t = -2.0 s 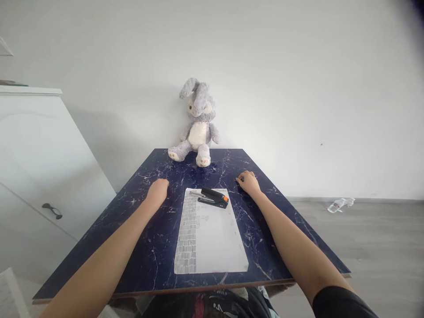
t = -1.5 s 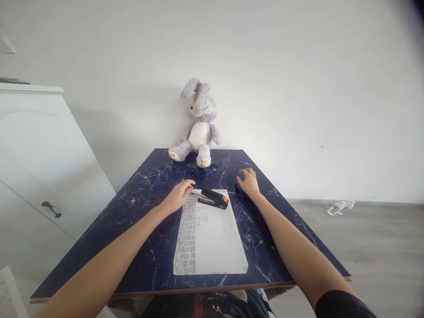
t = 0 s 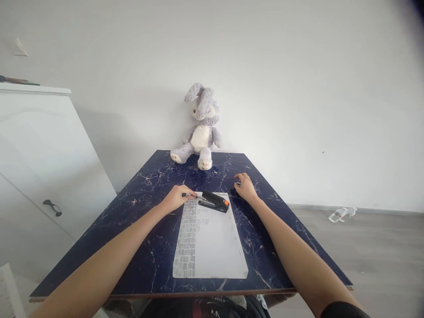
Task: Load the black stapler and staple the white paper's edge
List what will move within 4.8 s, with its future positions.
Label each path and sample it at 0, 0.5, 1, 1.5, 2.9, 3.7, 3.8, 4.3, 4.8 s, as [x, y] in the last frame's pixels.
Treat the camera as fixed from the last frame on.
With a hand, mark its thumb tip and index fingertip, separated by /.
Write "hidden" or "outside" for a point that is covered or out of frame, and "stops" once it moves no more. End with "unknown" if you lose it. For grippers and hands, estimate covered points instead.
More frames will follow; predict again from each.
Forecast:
left hand: [195, 197]/[197, 196] [195, 197]/[198, 195] [195, 197]/[198, 195] [196, 196]/[198, 195] [191, 196]/[194, 198] [202, 209]/[201, 203] [203, 211]/[203, 202] [203, 207]/[205, 203] [203, 207]/[205, 203]
right hand: [237, 183]/[234, 179] [238, 183]/[235, 180] [236, 184]/[232, 181] [235, 185]/[231, 182] [226, 183]/[225, 184] [206, 212]/[204, 205] [205, 214]/[203, 209] stops

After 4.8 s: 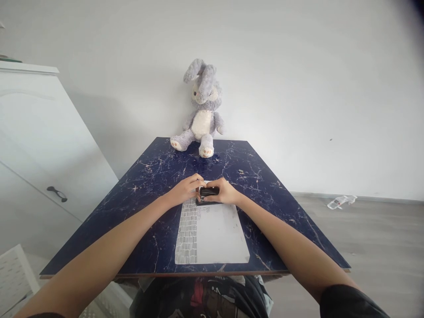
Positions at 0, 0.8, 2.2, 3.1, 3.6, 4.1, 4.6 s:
black stapler with orange button: [210, 194] [229, 171] [228, 178] [222, 180] stops
white paper with pencil drawing: [211, 222] [209, 223] [203, 234] stops
left hand: [204, 194]/[206, 190] [197, 191]/[204, 184] [196, 198]/[213, 192] [199, 200]/[215, 191] stops
right hand: [205, 199]/[207, 196] [223, 176]/[224, 172] [220, 181]/[220, 176] [215, 183]/[214, 179] stops

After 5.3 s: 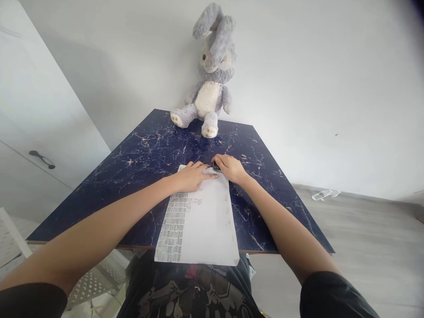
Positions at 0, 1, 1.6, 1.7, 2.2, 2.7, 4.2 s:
black stapler with orange button: [219, 165] [229, 162] [217, 162] [212, 165] [229, 162] [232, 163] [211, 171]
left hand: [201, 180]/[217, 176] [200, 179]/[215, 177] [197, 177]/[210, 176] [197, 177]/[210, 177] [198, 178]/[209, 177] [177, 145]/[182, 144] [176, 151]/[184, 151]
right hand: [216, 157]/[213, 163] [225, 163]/[227, 159] [216, 164]/[218, 160] [212, 168]/[213, 163] [227, 166]/[228, 161] [229, 167]/[231, 163] [208, 171]/[211, 167]

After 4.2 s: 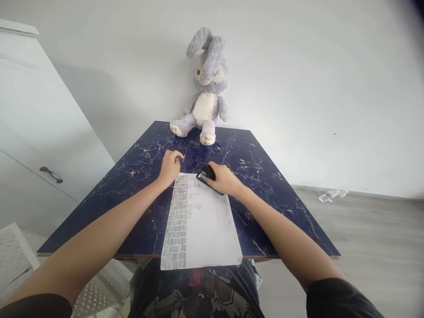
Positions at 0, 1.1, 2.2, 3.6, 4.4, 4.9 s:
black stapler with orange button: [209, 178] [237, 168] [248, 177] [194, 168] [192, 171] [202, 177]
white paper with pencil drawing: [201, 218] [240, 191] [250, 200] [187, 190] [189, 196] [206, 207]
left hand: [175, 160]/[184, 159] [182, 168]/[189, 167] [188, 169]/[193, 169] [152, 154]/[157, 150] [167, 155]/[174, 151] [201, 179]/[200, 171]
right hand: [207, 177]/[210, 173] [232, 170]/[235, 165] [249, 186]/[247, 178] [194, 157]/[191, 152] [190, 165]/[183, 155] [210, 166]/[206, 166]

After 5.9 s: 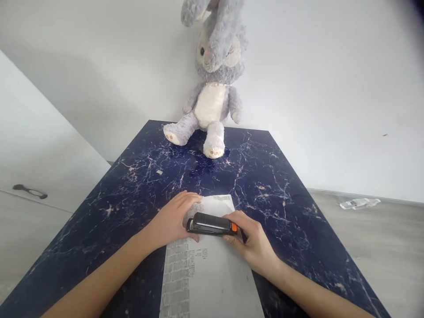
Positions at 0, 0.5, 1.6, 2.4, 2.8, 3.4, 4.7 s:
black stapler with orange button: [213, 225] [209, 221] [220, 207] [214, 224] stops
left hand: [201, 240]/[205, 203] [198, 227]/[201, 215] [187, 199]/[193, 192] [209, 255]/[202, 250] [152, 177]/[155, 170] [164, 185]/[169, 182] [190, 219]/[192, 209]
right hand: [225, 231]/[223, 224] [230, 223]/[218, 219] [235, 222]/[224, 212] [221, 269]/[208, 280] [265, 191]/[258, 191] [266, 187]/[258, 183] [250, 197]/[243, 195]

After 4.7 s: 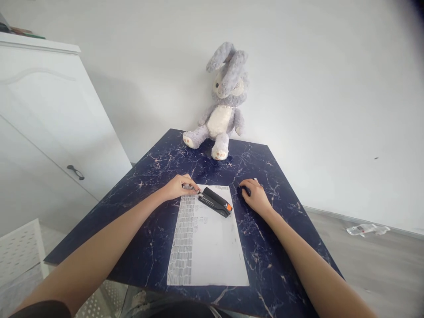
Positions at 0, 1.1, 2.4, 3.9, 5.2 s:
black stapler with orange button: [216, 202] [216, 202] [245, 195] [238, 201] [238, 199]
white paper with pencil drawing: [207, 232] [207, 232] [205, 255] [201, 253] [201, 253]
left hand: [198, 194]/[199, 189] [194, 192]/[196, 191] [203, 211]/[218, 203] [217, 223]/[233, 212] [215, 220]/[233, 212]
right hand: [244, 189]/[239, 187] [233, 194]/[230, 189] [245, 198]/[237, 189] [238, 193]/[237, 202] [241, 190]/[240, 200]

